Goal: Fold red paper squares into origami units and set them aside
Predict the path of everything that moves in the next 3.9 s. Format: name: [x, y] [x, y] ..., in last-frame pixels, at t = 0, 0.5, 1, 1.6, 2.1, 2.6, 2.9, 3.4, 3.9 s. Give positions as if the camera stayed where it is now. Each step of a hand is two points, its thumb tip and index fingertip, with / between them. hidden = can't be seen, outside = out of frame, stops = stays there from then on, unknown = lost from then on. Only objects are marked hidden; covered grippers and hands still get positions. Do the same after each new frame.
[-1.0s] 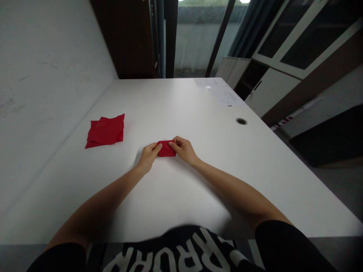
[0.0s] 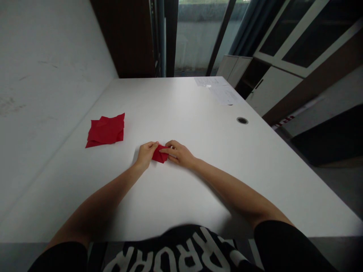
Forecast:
folded red paper: [160, 154] [162, 154] [166, 150] [167, 151] [169, 152] [168, 151] [166, 153] [163, 147] [164, 148]
left hand: [159, 142]/[160, 147] [160, 143]/[162, 142] [161, 151]/[162, 152] [162, 149]/[163, 149] [166, 152]/[166, 149] [163, 150]/[165, 146] [164, 148]/[166, 145] [159, 143]/[161, 141] [160, 144]/[164, 140]
right hand: [167, 156]/[160, 153] [167, 156]/[164, 156] [170, 151]/[168, 151] [171, 146]/[171, 146] [171, 145]/[172, 145] [173, 146]/[173, 147] [171, 146]/[171, 147] [170, 144]/[171, 143] [168, 147]/[165, 148]

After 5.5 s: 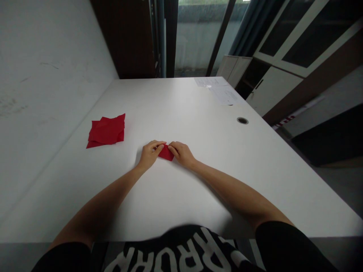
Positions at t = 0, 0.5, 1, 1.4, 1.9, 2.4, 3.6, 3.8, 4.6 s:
folded red paper: [166, 153] [167, 144] [171, 145] [167, 150] [165, 150] [167, 149] [167, 157] stops
left hand: [163, 145]/[166, 144] [158, 141]/[159, 144] [164, 149]/[163, 150] [161, 152]/[165, 148] [165, 154]/[166, 152] [164, 150]/[163, 153] [163, 150]/[162, 152] [164, 151]/[163, 151] [164, 151]/[165, 149]

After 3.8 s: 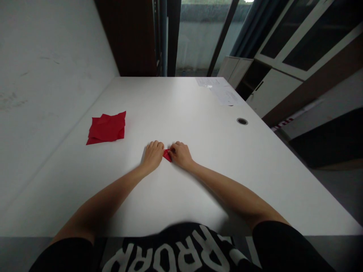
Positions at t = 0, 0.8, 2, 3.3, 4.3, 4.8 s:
folded red paper: [167, 155] [168, 153] [163, 147] [166, 145] [170, 151] [164, 144]
left hand: [164, 150]/[163, 150] [164, 149]/[165, 147] [161, 142]/[162, 143] [162, 142]/[163, 145] [169, 151]/[169, 144] [163, 146]/[162, 139]

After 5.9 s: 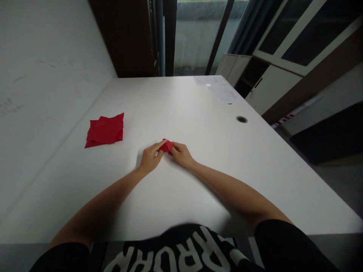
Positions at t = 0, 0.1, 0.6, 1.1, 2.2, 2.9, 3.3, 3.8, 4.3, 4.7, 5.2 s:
folded red paper: [167, 146] [166, 146] [165, 146] [165, 149] [166, 155] [164, 145] [163, 149] [162, 148] [164, 144] stops
left hand: [162, 150]/[167, 140] [161, 149]/[167, 141] [161, 151]/[164, 147] [163, 147]/[165, 147] [161, 153]/[162, 153] [155, 144]/[153, 143] [155, 146]/[153, 143] [153, 143]/[153, 140] [160, 145]/[156, 144] [160, 144]/[153, 145] [157, 142]/[153, 143]
right hand: [169, 147]/[169, 151] [170, 147]/[169, 148] [170, 145]/[170, 147] [167, 148]/[166, 148] [170, 152]/[169, 154] [175, 139]/[176, 141] [170, 149]/[167, 140] [169, 149]/[169, 151] [171, 144]/[172, 145] [171, 143]/[175, 143] [173, 141]/[176, 143]

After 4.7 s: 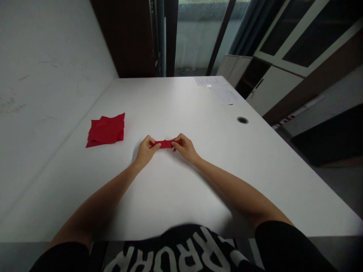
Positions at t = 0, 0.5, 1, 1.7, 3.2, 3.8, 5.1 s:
left hand: [160, 144]/[154, 145] [158, 142]/[154, 143] [160, 144]/[160, 142] [164, 149]/[163, 149] [165, 150]/[160, 153] [164, 149]/[161, 154] [159, 142]/[157, 151]
right hand: [172, 143]/[176, 143] [174, 141]/[177, 143] [168, 148]/[169, 147] [167, 152]/[169, 153] [169, 150]/[171, 152] [168, 154]/[173, 155] [167, 147]/[172, 155]

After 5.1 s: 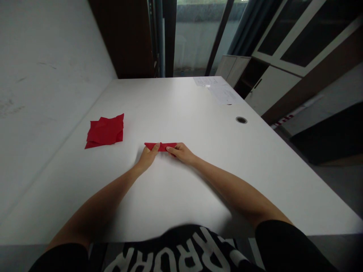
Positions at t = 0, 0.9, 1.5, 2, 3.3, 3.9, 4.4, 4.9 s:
left hand: [158, 142]/[157, 151] [151, 139]/[150, 150] [156, 141]/[156, 138] [157, 141]/[155, 139] [154, 140]/[152, 140] [158, 142]/[156, 142] [156, 141]/[154, 141] [154, 140]/[154, 140]
right hand: [167, 148]/[171, 156] [168, 146]/[173, 153] [172, 142]/[172, 141] [173, 142]/[172, 141] [173, 142]/[174, 141] [171, 146]/[168, 143] [172, 144]/[171, 144] [172, 143]/[172, 143]

